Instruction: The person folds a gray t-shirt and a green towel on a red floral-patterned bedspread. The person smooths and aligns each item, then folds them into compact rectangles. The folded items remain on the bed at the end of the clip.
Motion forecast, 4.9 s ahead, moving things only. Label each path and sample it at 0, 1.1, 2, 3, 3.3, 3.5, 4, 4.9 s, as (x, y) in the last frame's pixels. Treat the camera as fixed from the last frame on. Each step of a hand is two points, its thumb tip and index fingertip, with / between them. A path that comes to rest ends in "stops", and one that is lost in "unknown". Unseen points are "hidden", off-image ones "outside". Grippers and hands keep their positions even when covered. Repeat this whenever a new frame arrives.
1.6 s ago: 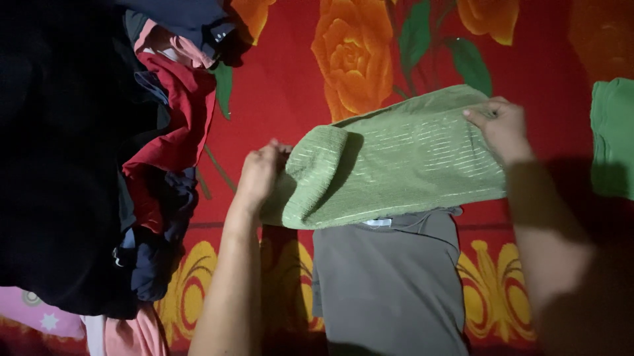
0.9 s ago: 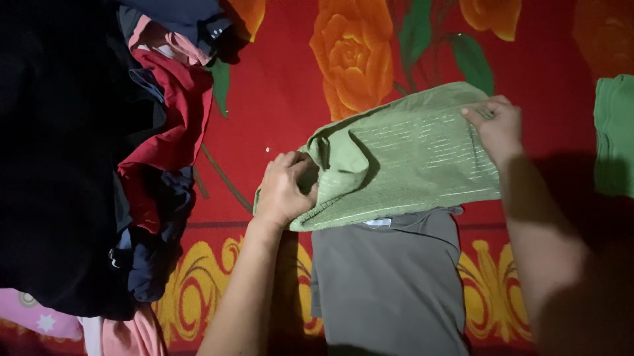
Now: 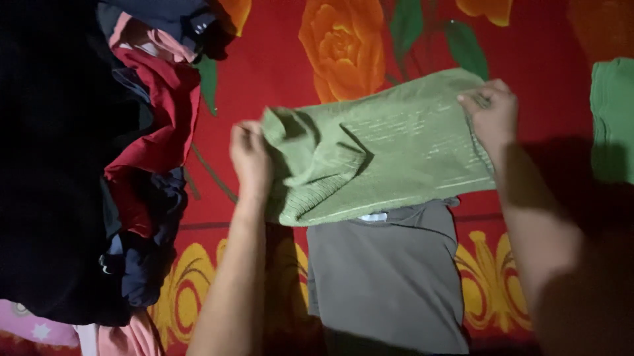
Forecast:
light green towel with shiny stripes: (381, 150) (379, 122) (383, 118) (386, 106) (384, 110) (379, 105) (383, 112) (382, 120)
left hand: (258, 129)/(261, 129) (284, 104)/(282, 108) (280, 117)/(275, 96) (257, 86)/(244, 94) (243, 116)/(243, 135) (256, 135)/(248, 129) (272, 131)/(260, 132) (276, 103)/(227, 77)
right hand: (463, 101)/(469, 98) (498, 74)/(495, 72) (461, 76)/(468, 66) (506, 41)/(514, 45) (507, 76)/(536, 71) (496, 109)/(510, 108) (462, 103)/(473, 82) (325, 132)/(331, 98)

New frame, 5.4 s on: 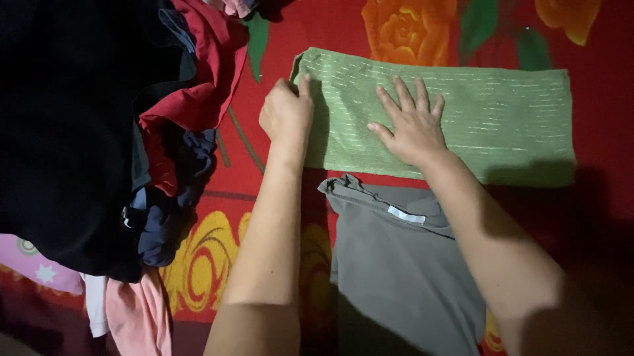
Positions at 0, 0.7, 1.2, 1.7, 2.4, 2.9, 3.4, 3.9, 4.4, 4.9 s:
light green towel with shiny stripes: (432, 121) (435, 121) (418, 112) stops
left hand: (309, 80)/(294, 90) (306, 106)/(280, 90) (353, 88)/(325, 53) (348, 90)/(319, 55) (464, 118)/(442, 75) (495, 132)/(478, 82) (460, 125)/(433, 82) (554, 122)/(551, 117) (529, 167)/(532, 142) (544, 143)/(555, 116)
right hand: (372, 122)/(380, 91) (355, 120)/(362, 88) (375, 102)/(383, 68) (394, 102)/(411, 68) (483, 94)/(509, 61) (486, 85)/(509, 60) (479, 116)/(516, 96) (465, 125)/(487, 95) (458, 115)/(490, 96) (463, 116)/(486, 95)

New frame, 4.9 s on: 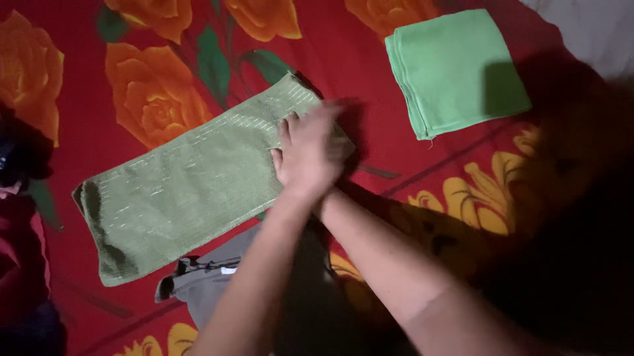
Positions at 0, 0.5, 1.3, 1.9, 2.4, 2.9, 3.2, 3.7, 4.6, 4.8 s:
left hand: (335, 147)/(329, 121) (203, 193)/(158, 181) (192, 195)/(144, 190) (188, 196)/(141, 190) (185, 197)/(136, 190) (238, 166)/(214, 145) (288, 142)/(266, 117) (173, 193)/(127, 179) (143, 219)/(89, 216) (239, 189)/(224, 162)
right hand: (276, 149)/(284, 120) (295, 141)/(317, 108) (277, 133)/(298, 100) (268, 109)/(286, 80) (257, 165)/(270, 123) (282, 148)/(296, 116) (294, 146)/(302, 118) (291, 152)/(303, 122) (236, 185)/(252, 151) (242, 182)/(249, 150)

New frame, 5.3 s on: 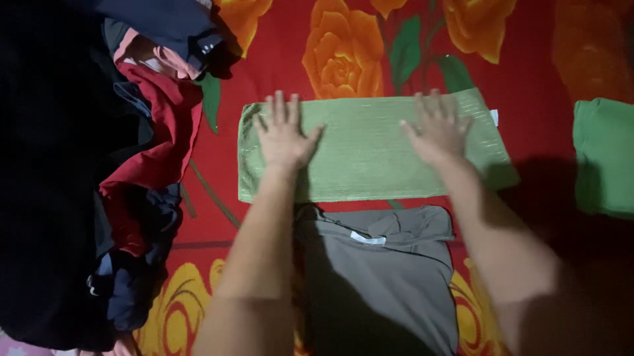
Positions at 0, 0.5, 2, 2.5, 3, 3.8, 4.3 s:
light green towel with shiny stripes: (374, 147) (374, 147) (374, 147) (374, 147) (374, 147) (383, 135) (398, 137)
left hand: (325, 129)/(298, 98) (314, 148)/(287, 117) (306, 128)/(276, 99) (294, 155)/(256, 127) (331, 149)/(300, 124) (316, 140)/(303, 119) (381, 160)/(362, 132)
right hand: (403, 121)/(419, 95) (379, 130)/(397, 103) (400, 115)/(420, 88) (414, 143)/(445, 110) (377, 143)/(391, 119) (405, 140)/(430, 119) (407, 140)/(431, 119)

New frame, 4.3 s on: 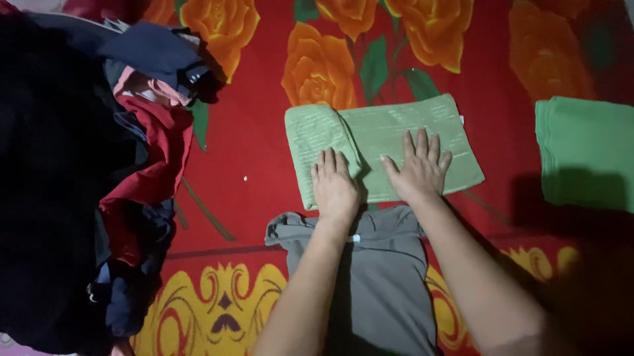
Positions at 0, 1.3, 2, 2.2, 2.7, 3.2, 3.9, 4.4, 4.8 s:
light green towel with shiny stripes: (374, 155) (386, 151) (386, 151) (386, 151) (386, 151) (387, 145) (354, 150) (347, 152) (348, 167)
left hand: (360, 178)/(340, 152) (379, 143)/(357, 114) (380, 145)/(365, 117) (382, 160)/(366, 132) (385, 177)/(367, 146) (386, 175)/(370, 143) (314, 138)/(318, 139) (315, 160)/(304, 145) (336, 147)/(342, 133)
right hand: (385, 157)/(408, 134) (382, 158)/(406, 135) (384, 157)/(408, 135) (387, 155)/(410, 132) (399, 151)/(413, 130) (441, 139)/(473, 117) (322, 178)/(329, 146) (342, 204)/(344, 181) (347, 208)/(353, 192)

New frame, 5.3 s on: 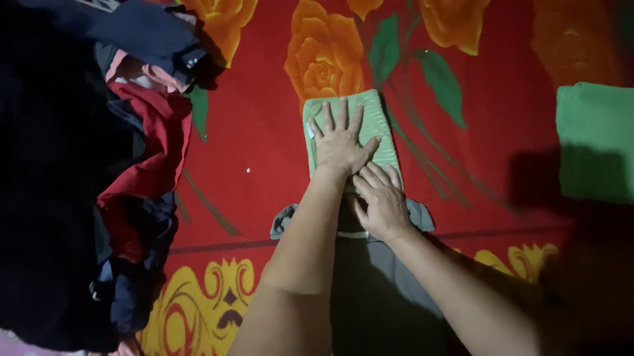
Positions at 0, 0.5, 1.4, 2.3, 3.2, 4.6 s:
left hand: (378, 139)/(359, 106) (365, 136)/(356, 112) (364, 146)/(342, 118) (354, 143)/(340, 117) (352, 144)/(341, 115) (384, 145)/(382, 123)
right hand: (352, 198)/(353, 177) (352, 196)/(352, 177) (353, 194)/(352, 176) (353, 188)/(350, 173) (357, 143)/(363, 115) (369, 163)/(370, 136)

